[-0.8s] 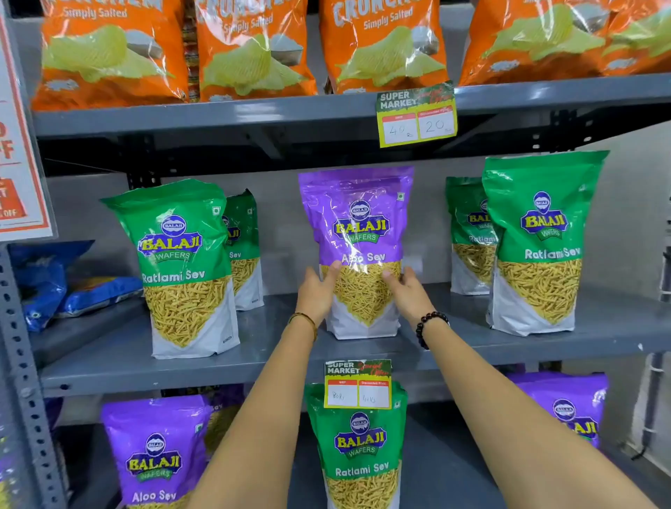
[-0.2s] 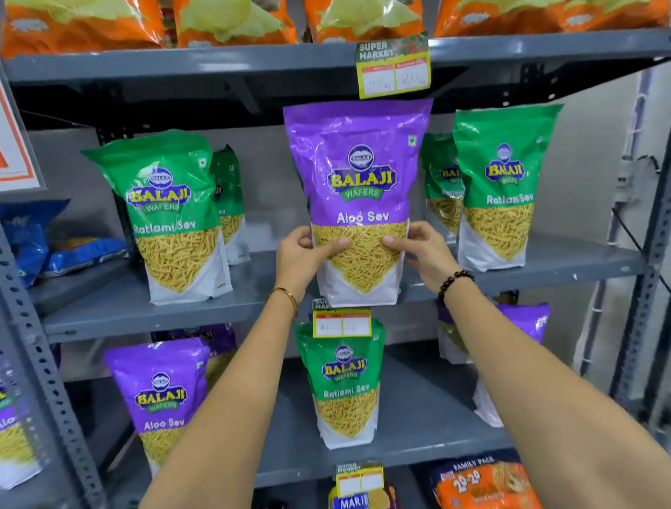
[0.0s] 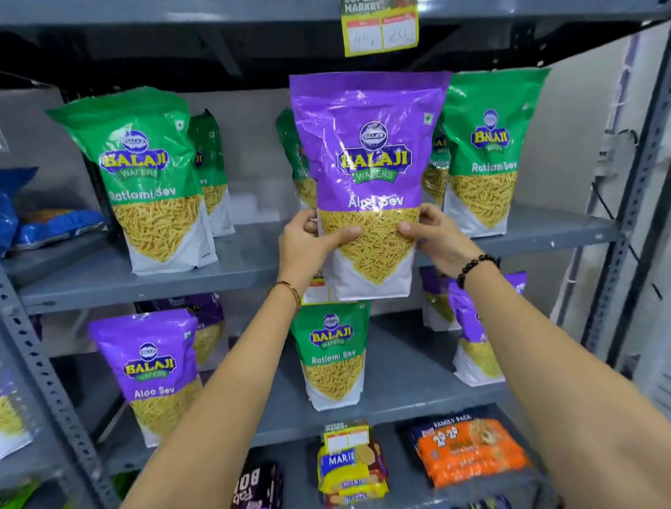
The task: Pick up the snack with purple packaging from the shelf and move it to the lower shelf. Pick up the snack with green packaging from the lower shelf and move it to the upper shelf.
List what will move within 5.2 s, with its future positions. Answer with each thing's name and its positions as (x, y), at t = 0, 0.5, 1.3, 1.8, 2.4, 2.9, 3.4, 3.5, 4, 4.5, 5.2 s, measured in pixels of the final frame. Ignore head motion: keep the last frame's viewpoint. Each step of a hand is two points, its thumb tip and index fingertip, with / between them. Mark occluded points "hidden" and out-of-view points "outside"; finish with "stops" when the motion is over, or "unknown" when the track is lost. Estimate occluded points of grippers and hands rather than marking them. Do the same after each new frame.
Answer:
purple Balaji Aloo Sev bag: (369, 187) (415, 330) (409, 333) (404, 339) stops
green Balaji Ratlami Sev bag: (332, 352) (332, 352) (332, 352) (332, 347) (310, 377) (273, 317) (294, 170) (305, 168) (323, 171) stops
left hand: (360, 230)/(337, 220) (410, 366)/(389, 352) (388, 382)/(367, 371) (325, 374)/(296, 368) (306, 406)/(287, 390) (266, 355)/(245, 339) (281, 202)/(250, 213) (295, 199)/(274, 207) (315, 210)/(305, 201) (317, 243)/(301, 229) (308, 236)/(276, 219)
right hand: (393, 231)/(402, 212) (433, 366)/(429, 339) (412, 372)/(435, 364) (347, 372)/(362, 354) (326, 403)/(333, 386) (301, 349)/(301, 333) (329, 197)/(325, 196) (338, 195)/(334, 195) (353, 192)/(350, 190) (346, 239)/(350, 220) (366, 222)/(389, 209)

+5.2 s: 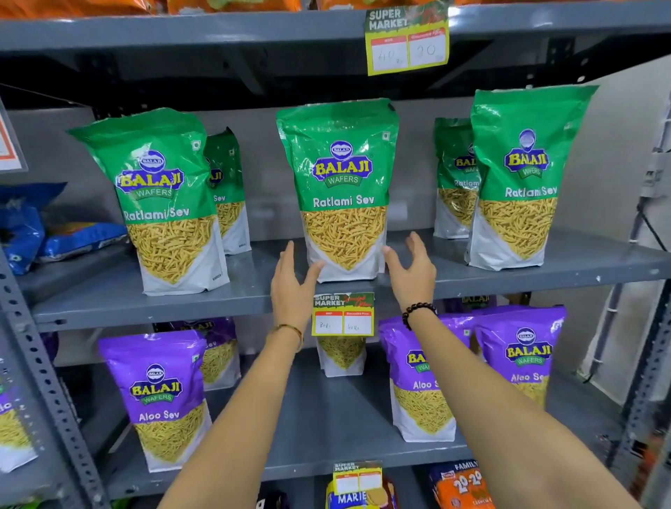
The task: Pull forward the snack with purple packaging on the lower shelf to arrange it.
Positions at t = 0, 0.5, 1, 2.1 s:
purple Balaji Aloo Sev bag: (420, 379) (420, 379) (424, 373) (349, 382)
left hand: (323, 263)/(290, 243) (369, 374)/(335, 356) (406, 411)/(395, 394) (338, 422)/(324, 414)
right hand: (386, 249)/(412, 234) (438, 354)/(455, 336) (437, 410)/(448, 386) (362, 417)/(375, 397)

